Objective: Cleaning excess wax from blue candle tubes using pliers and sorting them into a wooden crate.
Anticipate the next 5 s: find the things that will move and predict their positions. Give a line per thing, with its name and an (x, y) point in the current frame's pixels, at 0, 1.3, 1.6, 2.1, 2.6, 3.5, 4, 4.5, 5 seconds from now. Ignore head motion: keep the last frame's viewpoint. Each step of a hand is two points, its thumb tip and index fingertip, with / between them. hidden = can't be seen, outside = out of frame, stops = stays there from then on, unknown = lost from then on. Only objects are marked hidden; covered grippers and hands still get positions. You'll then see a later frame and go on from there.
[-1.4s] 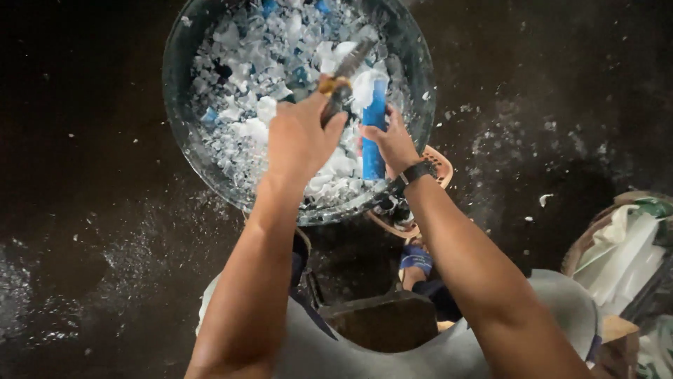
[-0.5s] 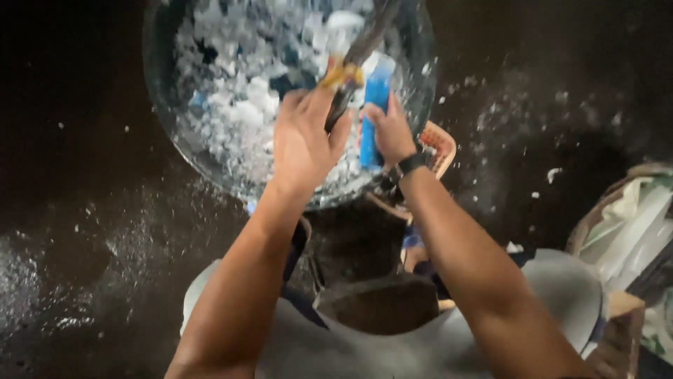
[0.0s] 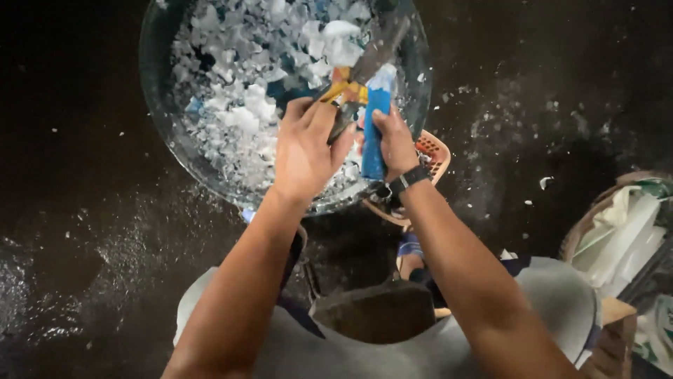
pliers with yellow and black handles: (351, 86) (331, 97) (337, 110) (323, 93) (332, 77) (372, 124) (330, 90) (339, 88) (304, 63)
blue candle tube: (376, 124) (390, 119) (395, 125) (397, 128) (390, 129) (397, 166) (396, 164) (377, 158) (384, 147)
wax-covered black tube cap: (386, 74) (398, 67) (390, 80) (387, 83) (398, 74) (385, 94) (378, 104) (379, 98) (395, 119)
left hand: (350, 127)/(337, 108) (335, 133)/(320, 129) (335, 138)/(317, 139) (322, 128)/(306, 131) (332, 115)/(315, 125) (352, 144)/(334, 145) (333, 121)/(314, 130) (339, 124)/(318, 126) (305, 112)/(295, 111)
right hand: (373, 110)/(372, 101) (401, 95)/(376, 103) (405, 101)/(380, 113) (403, 107)/(382, 114) (402, 102)/(387, 100) (406, 102)/(381, 127) (394, 100)/(372, 133) (395, 91)/(361, 103) (419, 139)/(386, 86)

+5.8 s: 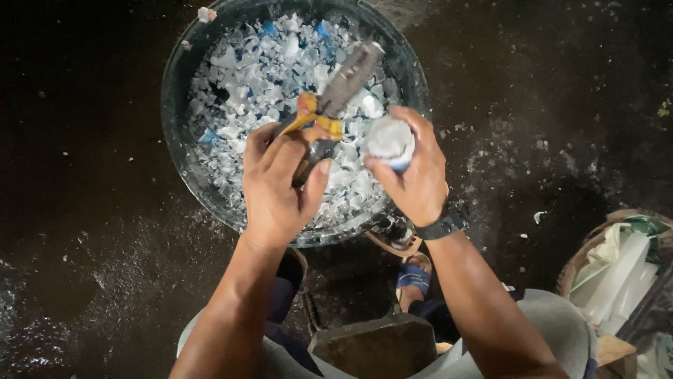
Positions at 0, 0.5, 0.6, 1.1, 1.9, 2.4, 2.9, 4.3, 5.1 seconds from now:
pliers with yellow and black handles: (322, 116) (348, 131) (347, 163) (349, 125) (325, 132) (330, 131) (353, 160) (292, 156) (398, 203)
blue candle tube: (392, 156) (396, 136) (395, 137) (393, 143) (390, 152) (428, 189) (426, 186) (381, 204) (455, 231)
wax-covered black tube cap: (388, 139) (390, 120) (389, 121) (384, 122) (376, 124) (438, 128) (434, 115) (383, 145) (439, 185)
left hand: (328, 160)/(315, 158) (350, 173)/(334, 169) (356, 189)/(339, 179) (350, 169)/(333, 163) (332, 166)/(317, 160) (336, 174)/(315, 175) (344, 201)/(325, 197) (302, 196)/(286, 195) (383, 233)/(371, 223)
right hand: (370, 156)/(400, 114) (380, 140)/(404, 96) (378, 134)/(405, 99) (357, 127)/(379, 93) (359, 140)/(380, 105) (470, 128)/(420, 100) (455, 116)/(432, 101) (394, 145)/(368, 139) (439, 187)/(425, 182)

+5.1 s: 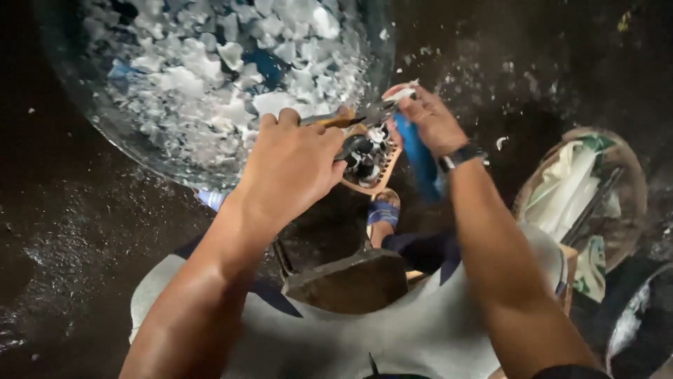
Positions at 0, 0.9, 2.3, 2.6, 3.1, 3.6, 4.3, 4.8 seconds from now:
pliers with yellow and black handles: (352, 123) (377, 160) (393, 171) (407, 158) (375, 86) outside outside outside
blue candle tube: (416, 151) (402, 204) (506, 336) (477, 327) hidden hidden hidden hidden
left hand: (338, 160)/(323, 149) (373, 166)/(369, 157) (382, 186)/(370, 170) (397, 175)/(380, 178) (362, 113)/(349, 120) outside outside outside
right hand: (398, 102)/(384, 100) (403, 151)/(391, 170) (550, 316)/(526, 319) (522, 323)/(519, 319) (421, 154)/(415, 154) (278, 85)/(267, 83) (274, 98)/(280, 90) (274, 35)/(281, 34)

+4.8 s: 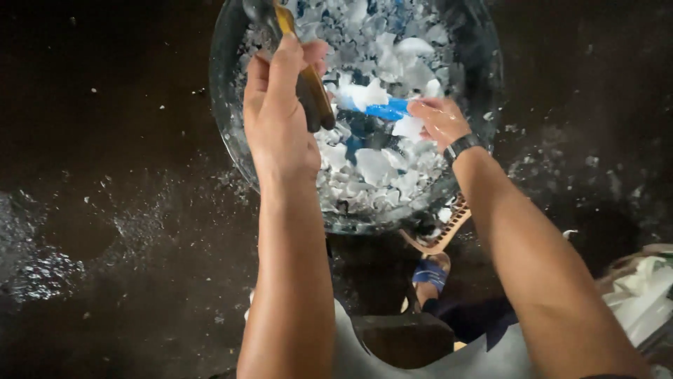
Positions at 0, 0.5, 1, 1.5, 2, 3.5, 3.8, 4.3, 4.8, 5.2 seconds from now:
pliers with yellow and black handles: (291, 44) (343, 45) (436, 100) (427, 117) (412, 142) (418, 137) (404, 126) (412, 95) (573, 160) (582, 205)
blue candle tube: (385, 107) (397, 116) (439, 113) (423, 136) (433, 138) (437, 130) (452, 120) (514, 179) (578, 246) (639, 259)
left hand: (288, 46)/(305, 51) (374, 81)/(361, 76) (432, 145)/(417, 136) (423, 165)/(405, 153) (406, 178)/(385, 169) (411, 172)/(393, 166) (404, 165)/(382, 167) (448, 146)/(431, 136) (570, 210)/(553, 187) (563, 241)/(561, 221)
right hand: (410, 105)/(411, 101) (402, 139)/(391, 133) (415, 136)/(432, 122) (406, 148)/(414, 148) (416, 151)/(418, 152) (420, 158)/(451, 134) (439, 158)/(464, 135) (522, 175)/(518, 147) (601, 231)/(607, 204) outside/(656, 197)

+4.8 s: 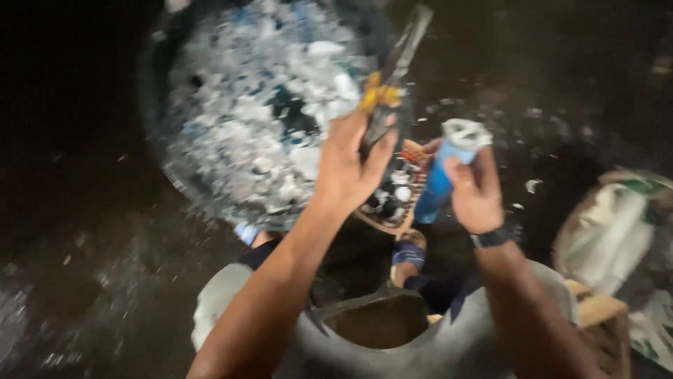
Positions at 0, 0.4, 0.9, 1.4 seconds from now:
pliers with yellow and black handles: (384, 95) (422, 133) (456, 135) (442, 139)
blue candle tube: (446, 173) (491, 169) (478, 180) (488, 171)
left hand: (394, 136)/(384, 123) (418, 168)/(411, 152) (446, 162)/(441, 152) (435, 165)/(426, 158)
right hand: (453, 154)/(460, 131) (524, 145)/(495, 114) (520, 117)/(470, 130) (529, 121)/(468, 143)

